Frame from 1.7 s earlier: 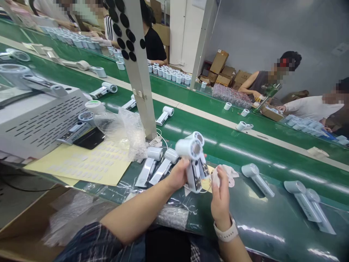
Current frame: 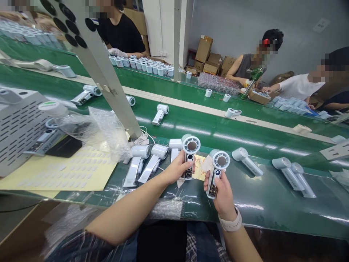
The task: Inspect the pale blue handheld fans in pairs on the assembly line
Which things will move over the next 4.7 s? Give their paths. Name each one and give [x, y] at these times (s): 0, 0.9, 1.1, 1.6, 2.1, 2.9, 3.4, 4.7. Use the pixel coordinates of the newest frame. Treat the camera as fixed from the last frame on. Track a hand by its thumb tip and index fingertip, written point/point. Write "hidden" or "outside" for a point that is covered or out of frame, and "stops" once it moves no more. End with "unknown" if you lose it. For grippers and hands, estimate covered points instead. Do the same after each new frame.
pale blue handheld fan: [190, 154] [194, 159] [193, 159] [196, 161] [195, 162] [197, 170] [196, 172] [198, 171]
pale blue handheld fan: [217, 171] [219, 171] [219, 172] [218, 174] [217, 174] [216, 176] [216, 182] [217, 180]
left hand: [196, 162]/[193, 159] [201, 170]/[200, 162] [201, 173]/[197, 165] [202, 175]/[200, 164] [202, 174]/[198, 160] [191, 169]/[200, 160] [190, 168]/[201, 162] [198, 171]/[203, 165]
right hand: [215, 175]/[211, 172] [217, 174]/[213, 171] [217, 175]/[212, 173] [217, 177]/[210, 177] [222, 174]/[211, 174] [224, 174]/[213, 168] [225, 181]/[216, 172] [223, 176]/[215, 170]

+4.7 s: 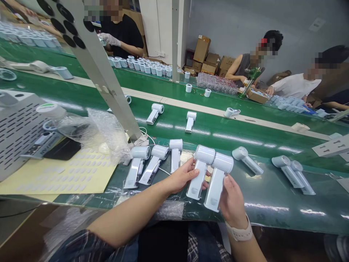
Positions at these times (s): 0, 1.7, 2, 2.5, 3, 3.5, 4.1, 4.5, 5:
pale blue handheld fan: [200, 170] [187, 183] [187, 183] [187, 183] [187, 183] [187, 183] [188, 181] [189, 180] [190, 177]
pale blue handheld fan: [218, 180] hidden [212, 183] [209, 199] [214, 185] [219, 175] stops
left hand: [200, 171]/[204, 165] [112, 159]/[118, 155] [110, 164]/[112, 167] [173, 176]/[169, 180] [117, 154]/[116, 152] [96, 173]/[95, 176] [161, 169]/[160, 173] [179, 163]/[184, 160] [105, 158]/[106, 157]

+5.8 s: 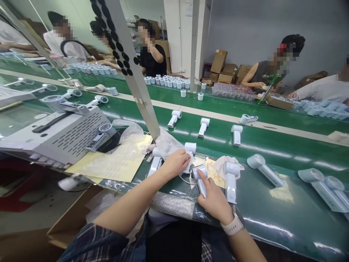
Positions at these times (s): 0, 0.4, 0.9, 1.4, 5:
pale blue handheld fan: [201, 179] [201, 170] [191, 172] [173, 178] hidden
pale blue handheld fan: [237, 134] [237, 134] [237, 134] [237, 134] [261, 136]
bubble wrap bag: [170, 145] [168, 151] [163, 149] [170, 183] hidden
left hand: [188, 160]/[189, 161] [184, 158]/[190, 155] [186, 168]/[198, 163] [162, 160]/[173, 145] unknown
right hand: [204, 195]/[199, 169] [199, 183]/[207, 164] [191, 181]/[187, 171] [210, 199]/[199, 178] [259, 136]/[256, 139]

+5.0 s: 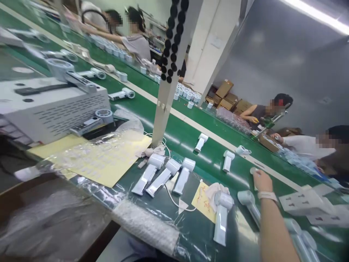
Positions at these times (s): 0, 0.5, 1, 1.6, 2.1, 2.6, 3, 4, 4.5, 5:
pale blue handheld fan: [222, 215] [222, 215] [222, 215] [222, 215] [225, 211] [230, 213] [267, 242] [258, 247] [252, 244] [258, 252]
pale blue handheld fan: [255, 175] [241, 169] [225, 162] [205, 188] [204, 191] stops
pale blue handheld fan: [227, 160] [218, 163] [213, 165] [194, 184] stops
clear plastic water bottle: [68, 160] [68, 160] [75, 157] [77, 128] [102, 118] [102, 124] stops
bubble wrap bag: [130, 132] [130, 132] [130, 132] [130, 132] [130, 132] [125, 131] [161, 171] [185, 209] [183, 157] [185, 164]

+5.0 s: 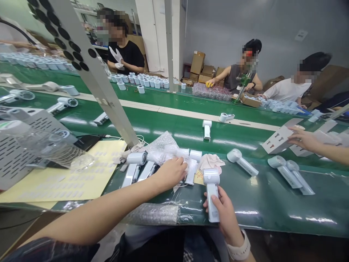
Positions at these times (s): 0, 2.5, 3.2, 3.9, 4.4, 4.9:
pale blue handheld fan: [193, 165] [193, 165] [193, 165] [196, 157] [203, 160] [211, 164]
pale blue handheld fan: [207, 130] [207, 130] [215, 127] [156, 132] [155, 134] [153, 138]
pale blue handheld fan: [133, 168] [133, 168] [116, 162] [157, 142] [158, 143] [159, 145]
right hand: [210, 192]/[210, 185] [199, 176]/[198, 175] [213, 135]/[212, 134] [184, 169]/[182, 169] unknown

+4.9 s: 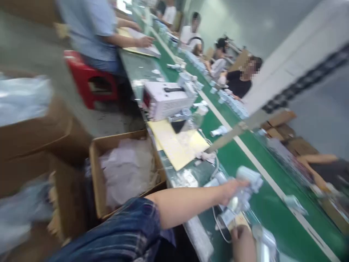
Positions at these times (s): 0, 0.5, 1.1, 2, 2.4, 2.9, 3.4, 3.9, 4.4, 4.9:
pale blue handheld fan: [277, 199] [289, 212] [288, 206] [293, 209] [296, 236] outside outside outside outside outside
pale blue handheld fan: [244, 186] [254, 196] [251, 196] [255, 200] [259, 215] [261, 226] [260, 228] [257, 218] [254, 220] [255, 224]
white charging cable: [226, 229] [230, 237] [227, 233] [244, 246] hidden hidden hidden hidden hidden hidden
left hand: [249, 180]/[249, 191] [252, 187]/[249, 201] [246, 187]/[248, 202] [260, 207]/[258, 205] [265, 225]/[257, 225] [268, 251]/[261, 237] [268, 251]/[259, 241] [265, 234]/[255, 226] [261, 239]/[259, 222] [263, 243]/[256, 223]

